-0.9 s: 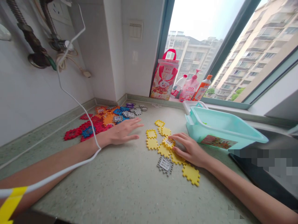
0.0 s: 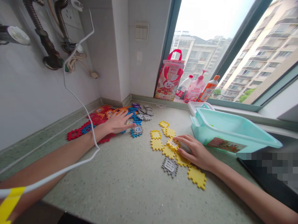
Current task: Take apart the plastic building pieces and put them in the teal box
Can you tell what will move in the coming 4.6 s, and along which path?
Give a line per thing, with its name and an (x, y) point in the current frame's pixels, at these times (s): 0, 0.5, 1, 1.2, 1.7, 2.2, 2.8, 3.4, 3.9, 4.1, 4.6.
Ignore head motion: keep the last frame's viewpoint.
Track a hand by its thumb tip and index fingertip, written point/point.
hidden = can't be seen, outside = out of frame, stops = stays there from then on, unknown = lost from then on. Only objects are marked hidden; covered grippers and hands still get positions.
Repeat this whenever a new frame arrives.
solid yellow tile: hidden hidden (126, 116) (125, 116) (137, 120) hidden hidden hidden hidden hidden (146, 148)
solid yellow tile: (156, 145) (156, 145) (156, 145) (156, 145) (156, 145) (156, 145) (156, 145) (145, 130) (154, 137) stops
solid yellow tile: (169, 152) (169, 152) (169, 152) (169, 152) (169, 152) (169, 152) (169, 152) (165, 149) (161, 147) (160, 146) (163, 149)
left hand: (134, 124)/(132, 113) (127, 119)/(126, 119) (126, 118)/(124, 115) (126, 119)/(124, 115) (136, 126)/(140, 119) (150, 144)/(153, 141) (156, 157)/(165, 153) (143, 140)/(134, 137) (150, 145)/(153, 141) (152, 153)/(160, 150) (145, 138)/(147, 132)
right hand: (178, 149)/(172, 140) (178, 149)/(172, 140) (178, 147)/(172, 139) (177, 146)/(173, 138) (178, 145)/(173, 140) (180, 144)/(175, 143) (177, 146)/(177, 144) (177, 147)/(177, 145) (179, 148)/(177, 145) (179, 149)/(177, 145) (182, 152)/(179, 148)

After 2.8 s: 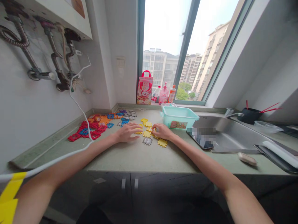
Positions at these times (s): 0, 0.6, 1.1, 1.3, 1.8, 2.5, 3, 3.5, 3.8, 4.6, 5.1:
solid yellow tile: hidden hidden hidden hidden (133, 134) (133, 134) (133, 134) (133, 134) (133, 136) (139, 134) (139, 133)
solid yellow tile: (138, 132) (132, 126) (139, 130) (139, 130) (139, 130) (139, 130) (139, 130) (139, 130) (139, 130) (137, 130) hidden
yellow frame tile: (156, 135) (156, 135) (156, 135) (156, 135) (156, 135) (156, 135) (156, 135) (156, 135) (156, 135) (151, 132) (143, 133)
left hand: (139, 138)/(144, 134) (130, 131)/(124, 132) (135, 133)/(138, 131) (136, 137)/(142, 134) (132, 131)/(133, 128) (134, 140)/(139, 132) (134, 139)/(137, 131) (132, 139)/(133, 135) (131, 140)/(136, 134) (136, 137)/(139, 133) (139, 137)/(139, 137)
right hand: (152, 132)/(153, 131) (153, 132)/(152, 131) (154, 132)/(153, 131) (154, 133)/(152, 131) (155, 134)/(153, 132) (194, 136)/(203, 128) (194, 138)/(198, 130) (181, 139)/(176, 134) (165, 137)/(160, 137) (153, 135)/(152, 133) (144, 138)/(144, 135)

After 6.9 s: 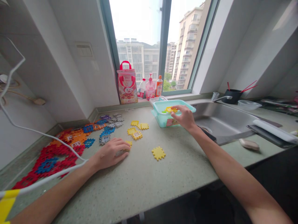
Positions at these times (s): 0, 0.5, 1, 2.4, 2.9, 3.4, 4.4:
right hand: (172, 112)/(171, 109) (172, 112)/(170, 110) (183, 105)/(184, 96) (190, 130)/(192, 121) (190, 128)/(192, 121) (193, 124)/(189, 118) (146, 131)/(142, 123)

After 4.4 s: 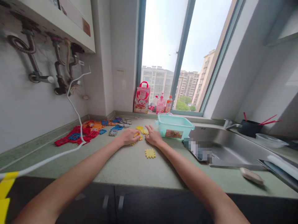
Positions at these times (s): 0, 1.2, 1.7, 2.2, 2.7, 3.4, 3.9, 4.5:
solid yellow tile: (145, 132) (145, 132) (145, 132) (145, 132) (145, 132) (149, 135) (150, 137) (140, 140)
yellow window tile: hidden (142, 138) (144, 138) (171, 118) hidden hidden hidden hidden
yellow frame tile: (135, 133) (135, 133) (135, 133) (135, 133) (135, 133) (135, 135) (132, 142) (133, 143)
left hand: (140, 137)/(140, 136) (133, 135)/(136, 135) (132, 134)/(132, 134) (132, 135)/(132, 134) (133, 135)/(132, 134) (134, 138)/(133, 135) (127, 145)/(131, 140) (130, 146)/(133, 138)
right hand: (146, 135)/(145, 128) (140, 142)/(140, 138) (144, 141)/(141, 136) (170, 121)/(172, 116) (168, 120)/(169, 115) (147, 138)/(146, 136) (149, 139)/(148, 137) (138, 144)/(137, 140)

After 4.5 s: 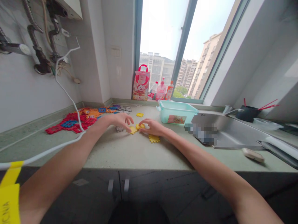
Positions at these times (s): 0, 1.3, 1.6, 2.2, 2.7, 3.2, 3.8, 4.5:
solid yellow tile: (154, 139) (154, 139) (154, 139) (154, 139) (154, 139) (146, 128) (145, 125) (174, 104)
yellow frame tile: (140, 115) (140, 115) (140, 115) (144, 124) (151, 129) (145, 125) (145, 124) (174, 103)
solid yellow tile: (141, 126) (169, 102) (176, 104) (177, 108) hidden hidden hidden hidden
yellow frame tile: (134, 129) (169, 102) (176, 104) (177, 108) hidden hidden hidden hidden
solid yellow tile: (133, 131) (169, 102) (176, 104) (177, 108) hidden hidden hidden hidden
left hand: (131, 132)/(134, 125) (144, 119)/(143, 110) (143, 122)/(140, 112) (145, 126)/(146, 126) (151, 134)/(152, 125) (146, 131)/(147, 120) (141, 127)/(141, 116) (136, 117)/(135, 117)
right hand: (140, 129)/(139, 126) (168, 105)/(170, 100) (175, 106)/(178, 104) (174, 106)/(176, 110) (174, 105)/(173, 104) (160, 113)/(155, 109) (147, 127)/(145, 124) (173, 105)/(176, 103)

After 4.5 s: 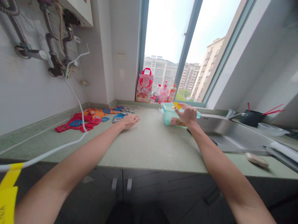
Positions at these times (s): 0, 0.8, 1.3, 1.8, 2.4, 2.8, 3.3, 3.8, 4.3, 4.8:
blue patterned tile: (76, 123) (76, 123) (76, 121) (75, 119) (127, 128) (127, 128) (134, 126) (138, 126) stops
blue patterned tile: (105, 119) (105, 119) (105, 119) (105, 119) (105, 119) (105, 119) (105, 119) (107, 129) (127, 134) (135, 129)
gray tile with white window: (116, 119) (116, 119) (116, 119) (116, 119) (116, 119) (116, 119) (116, 119) (116, 119) (118, 120) (109, 127)
right hand: (176, 107)/(179, 105) (155, 120)/(150, 115) (154, 126)/(148, 121) (153, 126)/(146, 122) (155, 126)/(148, 123) (154, 125)/(148, 121) (137, 132)/(135, 129) (141, 130)/(139, 128) stops

